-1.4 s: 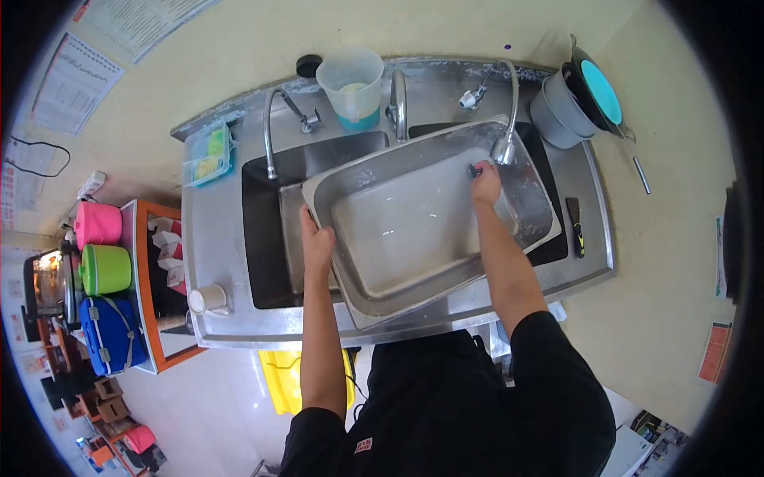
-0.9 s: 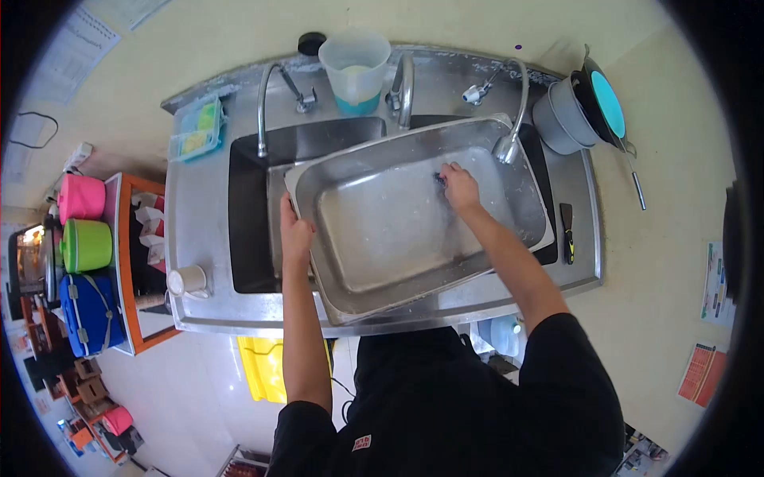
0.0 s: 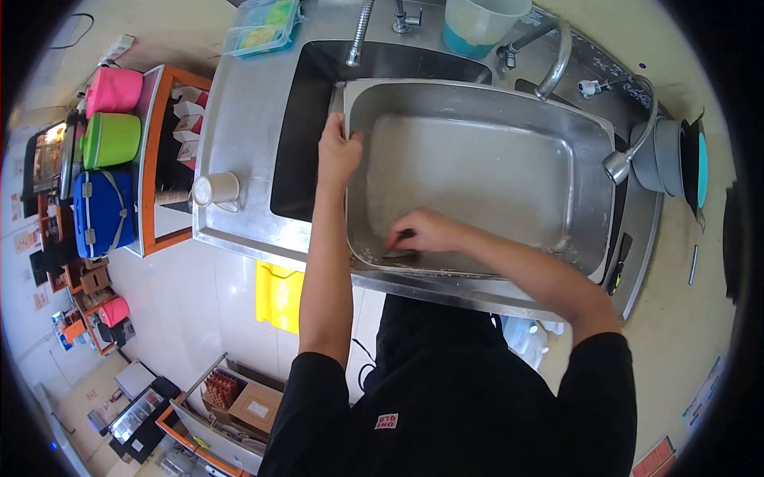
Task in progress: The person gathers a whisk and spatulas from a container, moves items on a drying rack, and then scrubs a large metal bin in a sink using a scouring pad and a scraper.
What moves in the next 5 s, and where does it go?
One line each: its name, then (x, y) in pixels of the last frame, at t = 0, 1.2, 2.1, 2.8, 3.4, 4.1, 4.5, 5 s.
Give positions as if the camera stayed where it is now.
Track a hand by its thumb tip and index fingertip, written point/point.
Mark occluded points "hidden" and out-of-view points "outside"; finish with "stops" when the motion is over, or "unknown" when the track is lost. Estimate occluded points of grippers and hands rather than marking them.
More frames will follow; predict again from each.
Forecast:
large rectangular metal bin: (475, 181) (512, 186) (512, 191) (515, 195) (516, 195) (513, 190) (498, 189) (495, 187)
steel wool scouring pad: (400, 244) (402, 272) (427, 249) (415, 255) (435, 238) (498, 250) (547, 265) (479, 254)
left hand: (357, 133)/(352, 125) (402, 138)/(401, 125) (408, 150)/(409, 141) (416, 141)/(417, 131) (412, 142)/(416, 129) (407, 135)/(409, 123) (391, 139)/(391, 129) (394, 143)/(393, 133)
right hand: (398, 250)/(390, 245) (413, 275)/(403, 271) (425, 252)/(423, 244) (413, 254)/(418, 244) (440, 237)/(438, 236) (506, 250)/(493, 244) (550, 273)/(537, 262) (480, 250)/(470, 249)

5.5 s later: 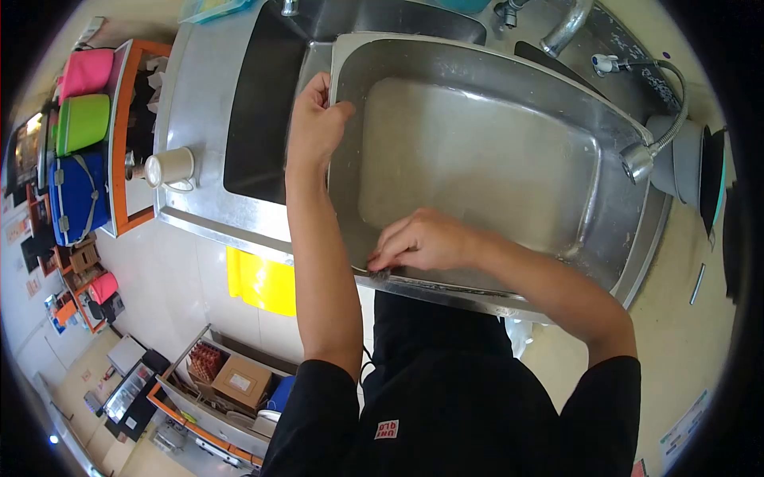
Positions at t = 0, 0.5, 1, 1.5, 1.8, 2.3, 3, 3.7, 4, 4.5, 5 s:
large rectangular metal bin: (480, 169) (484, 171) (489, 173) (499, 181) (495, 182) (488, 182) (490, 181) (473, 162) (458, 154) stops
steel wool scouring pad: (380, 270) (368, 220) (513, 275) (452, 289) (529, 300) (499, 311) (489, 275) (507, 218) (514, 192) (524, 236) (515, 251)
left hand: (351, 108)/(346, 97) (354, 111)/(352, 99) (350, 110)/(351, 98) (364, 104)/(365, 91) (358, 104)/(359, 92) (356, 103)/(359, 91) (360, 100)/(365, 85) (326, 59)/(325, 30) (497, 190)/(513, 152) unknown
right hand: (392, 271)/(377, 273) (379, 219)/(374, 218) (511, 271)/(504, 271) (469, 287)/(459, 290) (540, 302)/(530, 304) (504, 317)/(496, 312) (506, 272)/(503, 271) (514, 219)/(505, 213) (520, 191)/(512, 182) (530, 239)/(523, 234) (524, 248)/(516, 244)

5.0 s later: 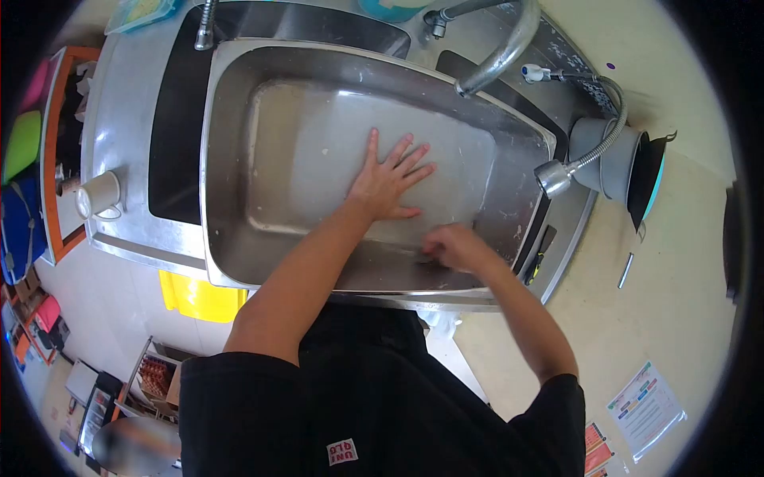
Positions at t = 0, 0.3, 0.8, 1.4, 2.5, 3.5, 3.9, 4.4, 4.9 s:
steel wool scouring pad: (429, 255) (458, 243) (424, 274) (459, 261) (497, 260) (522, 166) (525, 168) (538, 163) (540, 129)
right hand: (437, 252)/(429, 249) (462, 242)/(458, 242) (437, 275)/(438, 269) (464, 262)/(464, 257) (504, 260)/(498, 254) (523, 174)/(522, 168) (535, 179)/(529, 167) (543, 182)/(554, 170) (551, 140)/(553, 130)

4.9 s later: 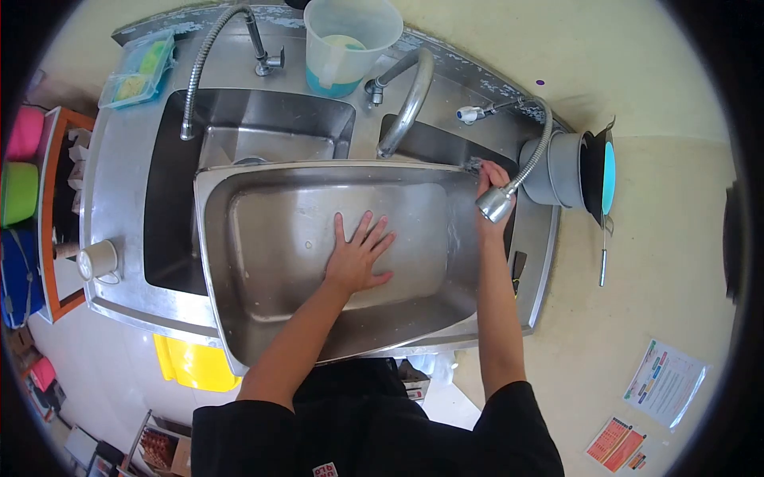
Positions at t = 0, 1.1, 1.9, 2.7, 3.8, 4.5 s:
large rectangular metal bin: hidden (344, 250) (339, 257) (348, 258) (346, 240) (344, 235)
steel wool scouring pad: (476, 165) (397, 172) (392, 186) (452, 182) (256, 190) (211, 224)
right hand: (489, 171)/(488, 162) (401, 180)/(410, 170) (401, 197)/(401, 184) (463, 186)/(453, 181) (266, 195)/(257, 183) (218, 225)/(205, 216)

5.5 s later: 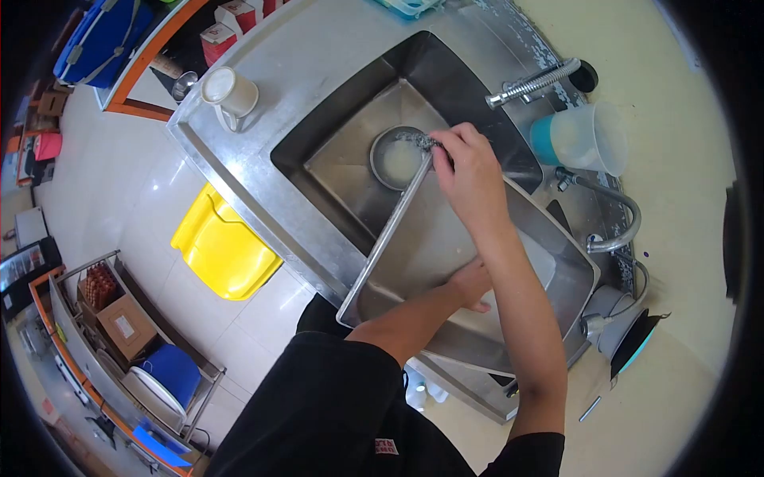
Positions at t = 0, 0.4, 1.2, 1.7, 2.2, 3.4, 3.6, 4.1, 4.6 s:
large rectangular metal bin: (475, 260) (472, 259) (475, 268) (474, 270) (468, 264) (503, 298) (508, 326) (502, 313) (474, 224)
steel wool scouring pad: (427, 143) (417, 174) (436, 186) (433, 185) (519, 227) hidden hidden (557, 441) (549, 403)
left hand: (496, 299)/(509, 277) (492, 304)/(509, 276) (496, 309)/(516, 277) (496, 307)/(516, 277) (485, 293)/(500, 281) (484, 352)/(477, 340) (450, 380)/(441, 357) (466, 283)/(442, 248) (446, 133)/(427, 134)
right hand: (436, 157)/(429, 142) (424, 189)/(425, 172) (438, 188)/(442, 182) (437, 187)/(445, 179) (512, 243)/(513, 233) (542, 394)/(537, 391) (535, 410)/(530, 411) (599, 398)/(581, 413) (588, 363)/(606, 324)

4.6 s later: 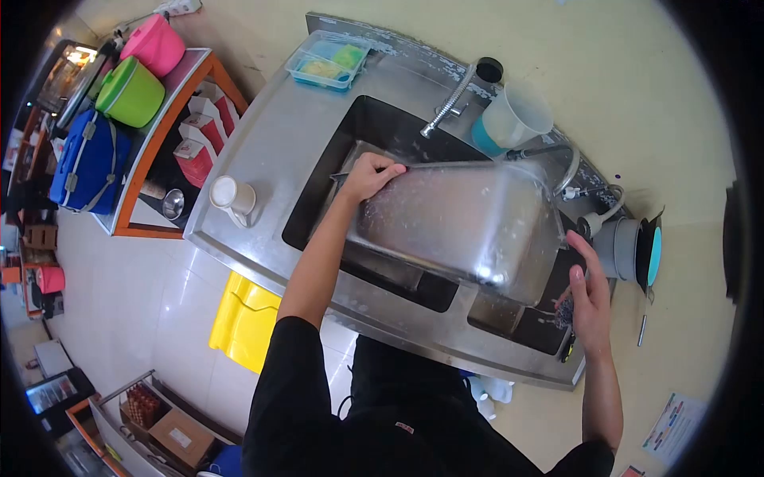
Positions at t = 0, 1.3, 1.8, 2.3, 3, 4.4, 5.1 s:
large rectangular metal bin: (454, 227) (325, 129) (459, 244) (571, 295) (640, 356) (584, 311) (579, 297)
steel wool scouring pad: (565, 312) (545, 341) hidden hidden hidden hidden hidden
scraper with black and yellow handle: (568, 345) (568, 345) (568, 345) (568, 345) (568, 345) (568, 345) (608, 338)
left hand: (405, 170)/(393, 177) (305, 217)/(309, 235) (421, 265)/(422, 272) (516, 293)/(516, 295) (572, 390)/(572, 392) (586, 283)/(579, 276) (586, 264)/(577, 257)
right hand: (573, 266)/(574, 235) (556, 311)/(551, 302) (578, 308)/(566, 306) (683, 341)/(679, 336) (662, 331)/(667, 334) (560, 335)/(557, 336) (605, 351)/(614, 336)

